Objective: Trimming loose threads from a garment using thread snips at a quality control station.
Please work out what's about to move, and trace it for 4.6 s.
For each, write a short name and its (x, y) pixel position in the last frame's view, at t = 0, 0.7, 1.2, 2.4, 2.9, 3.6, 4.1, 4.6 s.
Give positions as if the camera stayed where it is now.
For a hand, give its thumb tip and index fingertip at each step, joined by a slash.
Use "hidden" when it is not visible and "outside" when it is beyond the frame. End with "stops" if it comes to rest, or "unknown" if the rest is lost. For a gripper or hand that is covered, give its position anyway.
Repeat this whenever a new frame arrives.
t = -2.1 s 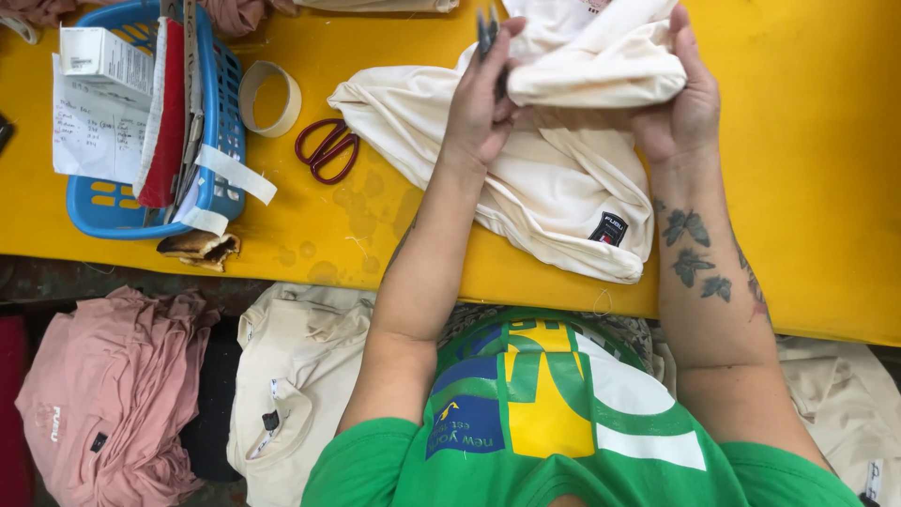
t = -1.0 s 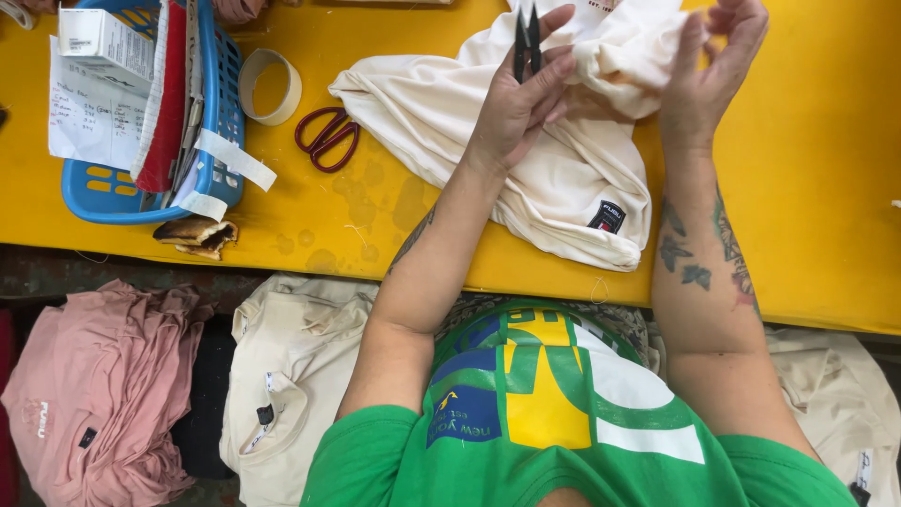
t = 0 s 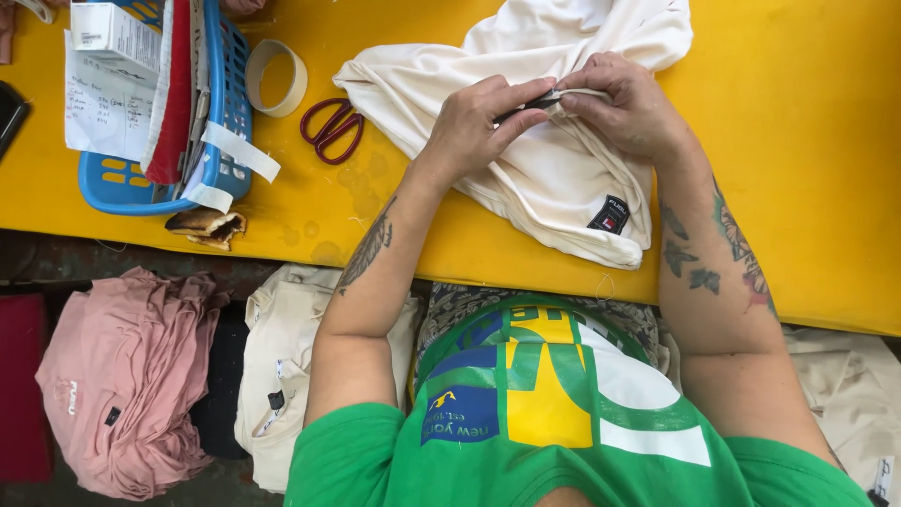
black thread snips: (532, 103) (546, 106) (540, 105) (549, 111) (543, 112) (550, 117) (542, 115) (548, 106)
left hand: (540, 116)/(548, 77) (541, 118)/(550, 92) (536, 119)/(546, 86) (539, 120)/(550, 99) (534, 123)/(544, 96) (539, 124)/(551, 105) (532, 123)/(544, 97) (544, 118)/(553, 84)
right hand: (561, 99)/(552, 89) (558, 110)/(549, 100) (561, 104)/(556, 97) (562, 115)/(553, 107) (563, 116)/(554, 105) (560, 123)/(549, 111) (562, 121)/(553, 108) (570, 101)/(563, 97)

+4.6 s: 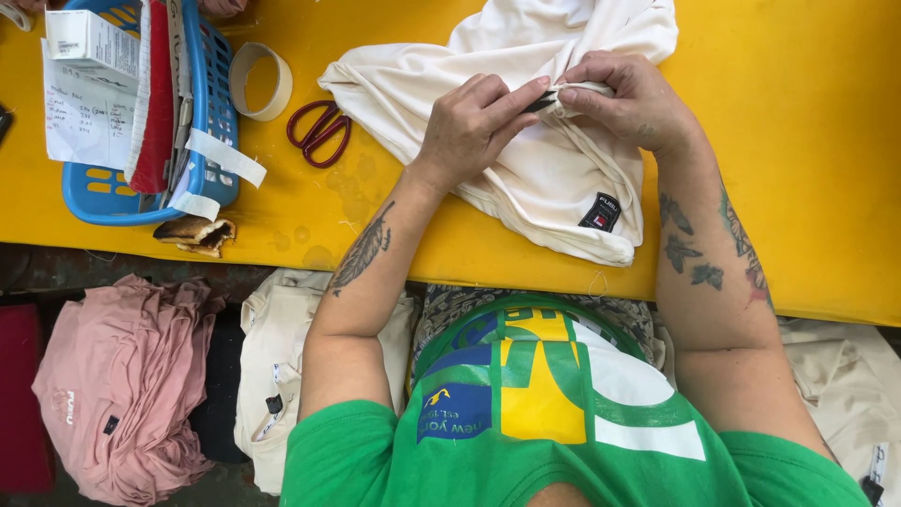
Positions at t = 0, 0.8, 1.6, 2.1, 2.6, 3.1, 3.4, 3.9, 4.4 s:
cream T-shirt: (552, 130) (590, 98) (592, 139) (550, 129) (581, 114) (660, 103) stops
black thread snips: (536, 103) (438, 47) (515, 143) (426, 133) stops
red-handled scissors: (321, 131) (321, 131) (321, 131) (321, 131) (325, 125) (499, 82) (502, 84) (505, 87) (484, 79)
left hand: (535, 114)/(542, 79) (460, 40)/(465, 30) (523, 124)/(531, 105) (382, 93)/(371, 56) (337, 143)/(319, 136) (480, 121)/(483, 66) (480, 126)/(487, 77) (480, 124)/(490, 91) (453, 85)/(460, 50)
right hand: (560, 96)/(553, 92) outside (660, 45)/(619, 36) (572, 43)/(587, 8) (585, 38)/(610, 4) (570, 53)/(578, 26) (567, 53)/(576, 26) (567, 53)/(573, 28) (582, 46)/(596, 42)

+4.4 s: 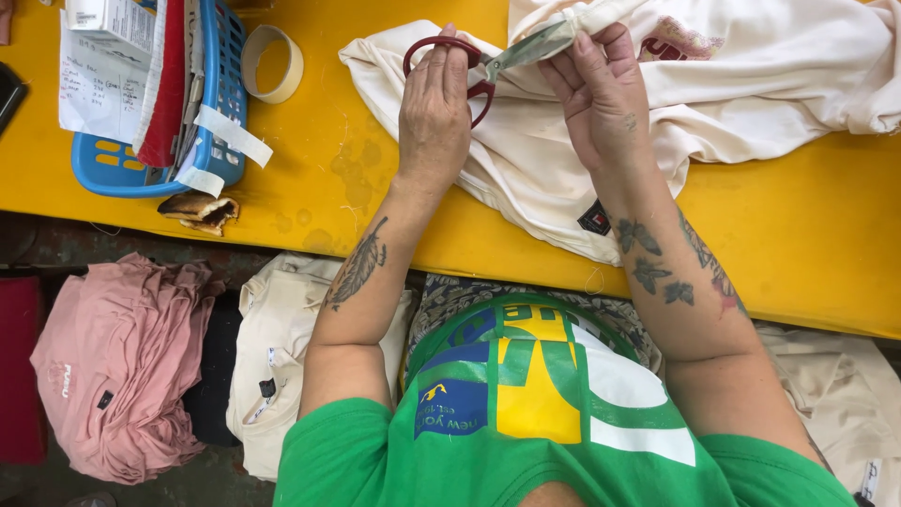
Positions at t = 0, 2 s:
cream T-shirt: (659, 101) (610, 110)
red-handled scissors: (483, 70) (327, 92)
left hand: (453, 75)/(460, 41) (477, 100)/(457, 42)
right hand: (578, 41)/(592, 39) outside

